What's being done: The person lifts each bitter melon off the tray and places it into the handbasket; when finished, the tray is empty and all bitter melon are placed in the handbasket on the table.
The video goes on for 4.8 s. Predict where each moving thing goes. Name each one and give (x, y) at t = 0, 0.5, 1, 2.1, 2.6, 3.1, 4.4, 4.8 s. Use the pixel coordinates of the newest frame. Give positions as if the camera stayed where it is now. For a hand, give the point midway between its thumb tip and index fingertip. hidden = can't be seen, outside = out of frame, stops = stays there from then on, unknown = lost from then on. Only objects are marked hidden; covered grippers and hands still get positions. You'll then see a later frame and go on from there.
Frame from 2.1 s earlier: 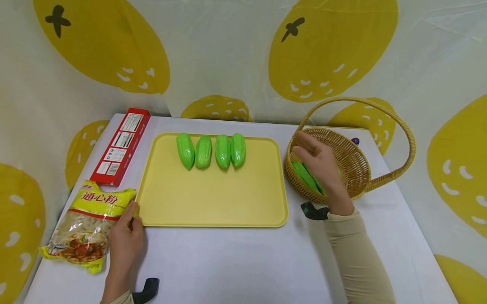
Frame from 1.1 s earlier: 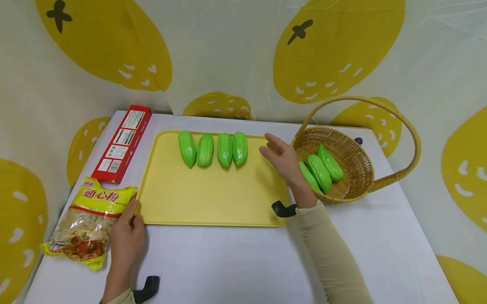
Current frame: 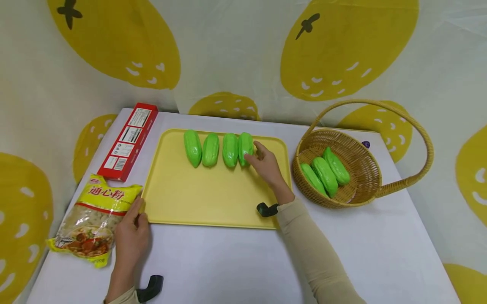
green bitter melon: (246, 148) (245, 147) (245, 148) (245, 145) (245, 141) (252, 142) (316, 147) (331, 148)
right hand: (255, 146) (251, 147) (251, 147) (252, 145) (253, 144) (261, 146) (325, 149) (341, 150)

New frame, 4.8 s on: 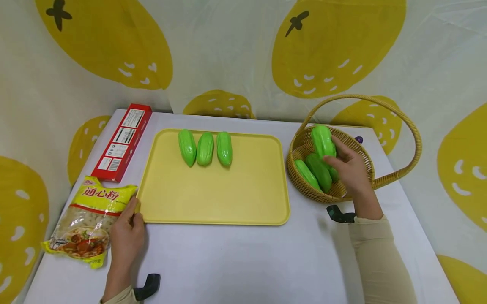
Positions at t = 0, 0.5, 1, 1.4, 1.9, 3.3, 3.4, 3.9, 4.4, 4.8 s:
green bitter melon: (323, 144) (333, 141) (343, 148) (343, 152) (341, 153) (337, 153) stops
right hand: (334, 145) (345, 141) (353, 149) (353, 153) (355, 153) (348, 141) (344, 140) (330, 134) (306, 134) (280, 137)

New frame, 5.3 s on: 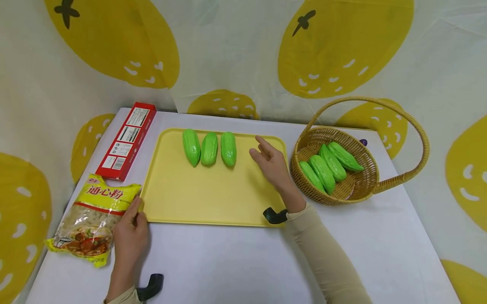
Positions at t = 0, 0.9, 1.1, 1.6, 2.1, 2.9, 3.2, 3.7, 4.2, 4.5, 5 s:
green bitter melon: (228, 149) (228, 149) (228, 149) (228, 147) (228, 147) (227, 141) (232, 141) (248, 140) (267, 140) (275, 143) (297, 146)
right hand: (259, 142) (239, 147) (235, 146) (231, 147) (232, 147) (232, 144) (238, 145) (257, 146) (277, 148) (286, 149) (310, 151)

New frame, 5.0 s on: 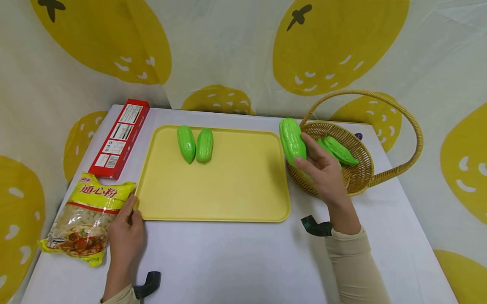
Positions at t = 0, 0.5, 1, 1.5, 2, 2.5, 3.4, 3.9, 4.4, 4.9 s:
green bitter melon: (292, 142) (310, 151) (313, 158) (314, 161) (317, 161) (319, 161) stops
right hand: (305, 147) (323, 154) (325, 160) (324, 162) (327, 163) (331, 161) (332, 152) (313, 142) (284, 145) (257, 146)

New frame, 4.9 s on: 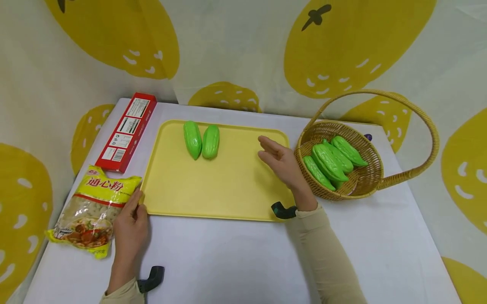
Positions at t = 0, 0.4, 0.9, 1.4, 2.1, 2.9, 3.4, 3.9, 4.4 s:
right hand: (265, 144) (248, 145) (234, 145) (222, 142) (215, 143) (216, 143) (218, 144) (221, 146) (222, 147)

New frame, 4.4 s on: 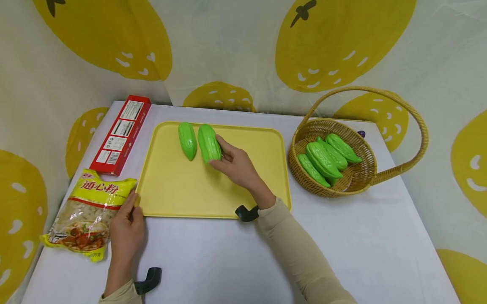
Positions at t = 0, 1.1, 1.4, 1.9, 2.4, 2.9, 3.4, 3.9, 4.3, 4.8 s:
green bitter melon: (209, 144) (242, 146) (264, 143) (312, 134) (334, 132) (335, 145) (332, 149) stops
right hand: (216, 147) (254, 150) (279, 149) (328, 139) (347, 136) (349, 146) (345, 152) (345, 152) (349, 147) (336, 135)

